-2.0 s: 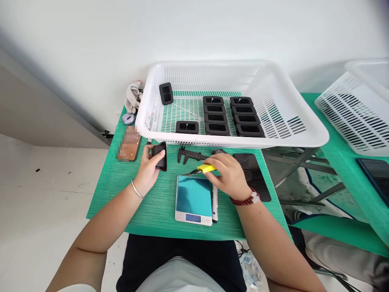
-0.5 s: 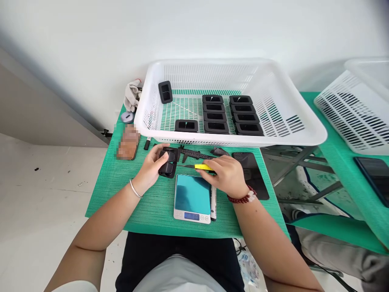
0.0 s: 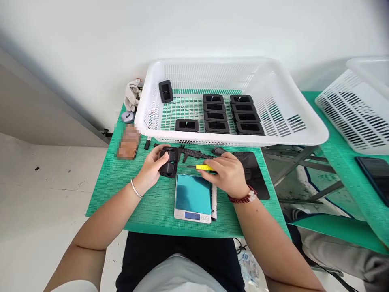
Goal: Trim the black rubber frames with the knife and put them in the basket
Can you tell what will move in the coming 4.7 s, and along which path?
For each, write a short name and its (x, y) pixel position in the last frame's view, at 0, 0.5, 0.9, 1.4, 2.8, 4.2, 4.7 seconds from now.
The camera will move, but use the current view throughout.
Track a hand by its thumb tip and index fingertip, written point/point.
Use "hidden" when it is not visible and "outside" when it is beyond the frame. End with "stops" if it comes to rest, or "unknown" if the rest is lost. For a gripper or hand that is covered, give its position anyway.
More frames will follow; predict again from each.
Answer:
black rubber frame: (170, 161) (167, 158) (166, 157) (164, 155) stops
left hand: (171, 153)/(171, 148) (166, 148)/(165, 145) (164, 149)/(160, 145) (159, 145)/(161, 146) (157, 145)/(161, 144) stops

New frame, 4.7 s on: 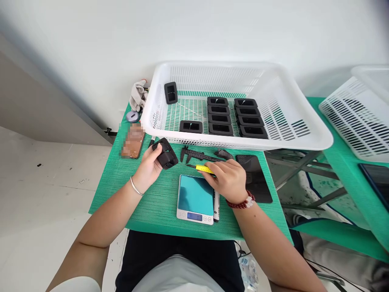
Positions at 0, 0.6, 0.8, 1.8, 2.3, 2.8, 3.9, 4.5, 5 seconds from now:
black rubber frame: (166, 154) (168, 156) (168, 156) (167, 155) (167, 155) (171, 162) (173, 159) (177, 166) (177, 167)
yellow utility knife: (205, 169) (204, 170) (207, 169) (204, 170) (205, 169) (207, 175) (210, 165) (213, 171) (211, 175)
left hand: (161, 144)/(165, 143) (165, 147)/(168, 145) (164, 146)/(168, 145) (165, 147)/(168, 144) (165, 146)/(169, 145) (172, 154)/(175, 153) (171, 150)/(175, 151) (175, 157)/(178, 155) (177, 158)/(179, 157)
right hand: (202, 170)/(205, 167) (203, 171)/(206, 168) (202, 170)/(207, 167) (200, 171)/(205, 169) (201, 171)/(206, 168) (200, 176)/(206, 172) (210, 167)/(204, 160) (203, 172)/(209, 169) (202, 175)/(210, 171)

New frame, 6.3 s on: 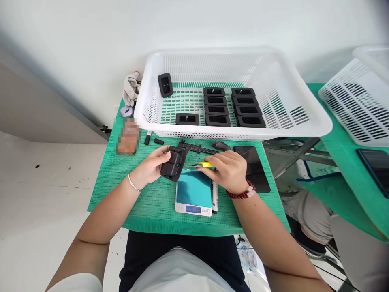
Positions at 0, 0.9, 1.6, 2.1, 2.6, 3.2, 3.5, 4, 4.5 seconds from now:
black rubber frame: (174, 164) (169, 152) (169, 155) (172, 163) (173, 166) (173, 170) (171, 167) (172, 171) (171, 171)
yellow utility knife: (208, 165) (200, 168) (203, 165) (210, 159) (208, 166) (212, 159) (210, 163) stops
left hand: (173, 154)/(176, 153) (164, 141)/(169, 143) (164, 144)/(168, 147) (170, 149)/(174, 152) (173, 152)/(178, 155) (174, 160)/(181, 161) (173, 157)/(179, 159) (175, 162)/(180, 164) (174, 166)/(180, 168)
right hand: (199, 164)/(207, 161) (191, 170)/(200, 166) (195, 165)/(203, 163) (198, 162)/(206, 160) (198, 165)/(205, 162) (201, 162)/(209, 160) (201, 164)/(208, 163) stops

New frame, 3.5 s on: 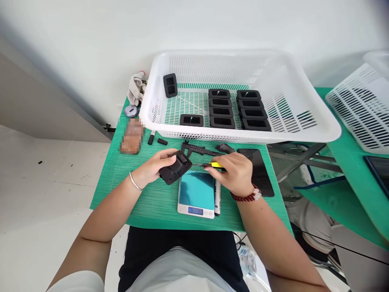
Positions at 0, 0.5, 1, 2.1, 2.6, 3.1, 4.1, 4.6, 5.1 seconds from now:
black rubber frame: (176, 167) (177, 171) (176, 172) (180, 175) (177, 167) (177, 170) (176, 168) (177, 167) (174, 160)
left hand: (179, 158)/(184, 159) (181, 163)/(185, 165) (180, 166)/(185, 169) (181, 177)/(184, 167) (179, 161)/(185, 156) (180, 165)/(184, 161) (178, 162)/(181, 159) (180, 160)/(180, 158) (177, 152)/(174, 153)
right hand: (206, 165)/(213, 164) (205, 167)/(215, 164) (204, 168)/(214, 166) (207, 167)/(214, 166) (206, 171)/(213, 168) (205, 169)/(213, 167) (204, 172)/(213, 169) (203, 173)/(213, 169) (203, 166)/(214, 166)

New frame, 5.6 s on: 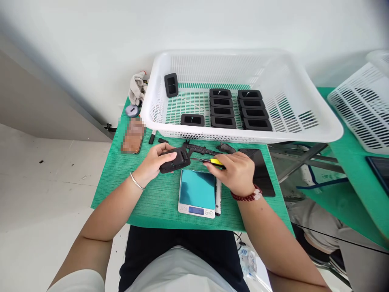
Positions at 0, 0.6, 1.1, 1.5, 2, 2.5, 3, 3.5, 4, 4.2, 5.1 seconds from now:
black rubber frame: (175, 160) (176, 163) (179, 172) (180, 177) (179, 173) (185, 168) (176, 157) (174, 157) (172, 159) (172, 160) (173, 167)
yellow utility knife: (215, 161) (216, 162) (220, 164) (219, 161) (218, 163) (219, 162) (216, 160) (214, 165) (212, 164) stops
left hand: (178, 153)/(175, 152) (180, 158)/(179, 156) (180, 168)/(183, 165) (181, 171)/(184, 167) (182, 173)/(183, 167) (182, 170)/(182, 159) (173, 148)/(173, 148) (173, 149)/(172, 148) (173, 149)/(174, 147) (172, 148)/(175, 147) (169, 147)/(178, 153)
right hand: (204, 164)/(216, 165) (205, 164)/(216, 164) (208, 166)/(216, 165) (207, 164)/(218, 165) (207, 165)/(214, 164) (207, 164)/(216, 164) (206, 162)/(216, 162) (204, 164)/(213, 163) (202, 166)/(211, 165) (200, 170)/(209, 168) (199, 170)/(209, 168)

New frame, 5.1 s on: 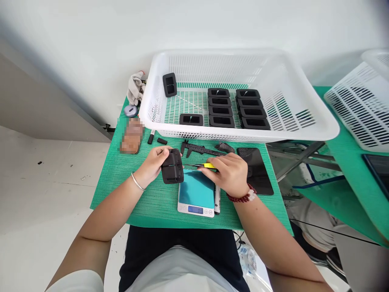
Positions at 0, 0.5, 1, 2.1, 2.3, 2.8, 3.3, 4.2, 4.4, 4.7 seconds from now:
black rubber frame: (172, 166) (171, 166) (172, 170) (168, 159) (169, 162) (175, 168) (174, 171) (177, 161) stops
yellow utility knife: (210, 165) (209, 171) (205, 175) (205, 170) (211, 168) (206, 170) (214, 161) (212, 162) (214, 160) (211, 164)
left hand: (168, 147)/(177, 153) (167, 146)/(176, 153) (175, 153)/(174, 160) (165, 139)/(167, 148) (168, 142)/(169, 150) (177, 148)/(180, 156) (182, 163)/(176, 162) (181, 157)/(179, 151) (180, 155)/(182, 146) (178, 153)/(175, 151)
right hand: (198, 169)/(207, 168) (196, 174)/(207, 171) (195, 177)/(206, 172) (195, 172)/(208, 171) (198, 171)/(209, 169) (198, 170)/(209, 169) (204, 164)/(214, 164) (201, 165)/(213, 165) (204, 162)/(215, 162) (202, 164)/(213, 164)

